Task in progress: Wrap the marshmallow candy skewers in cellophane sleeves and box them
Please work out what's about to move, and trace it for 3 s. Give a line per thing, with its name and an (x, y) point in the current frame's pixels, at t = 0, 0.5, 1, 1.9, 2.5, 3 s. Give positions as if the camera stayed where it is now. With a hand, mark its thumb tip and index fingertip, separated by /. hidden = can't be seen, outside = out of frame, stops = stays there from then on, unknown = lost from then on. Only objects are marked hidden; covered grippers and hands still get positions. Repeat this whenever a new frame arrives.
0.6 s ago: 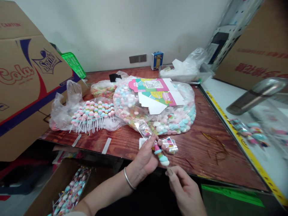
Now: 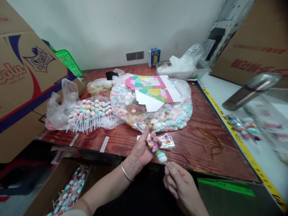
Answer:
pastel marshmallow skewer: (158, 153) (157, 151) (153, 147) (156, 144) stops
left hand: (148, 125)/(152, 131) (152, 129)/(157, 133) (148, 127)/(153, 131) (154, 129)/(159, 136) (153, 129)/(156, 134) (160, 133)/(163, 140)
right hand: (167, 162)/(166, 174) (166, 159)/(164, 171) (166, 165)/(164, 172) (165, 160)/(164, 160) (166, 157)/(161, 167) (165, 159)/(162, 157)

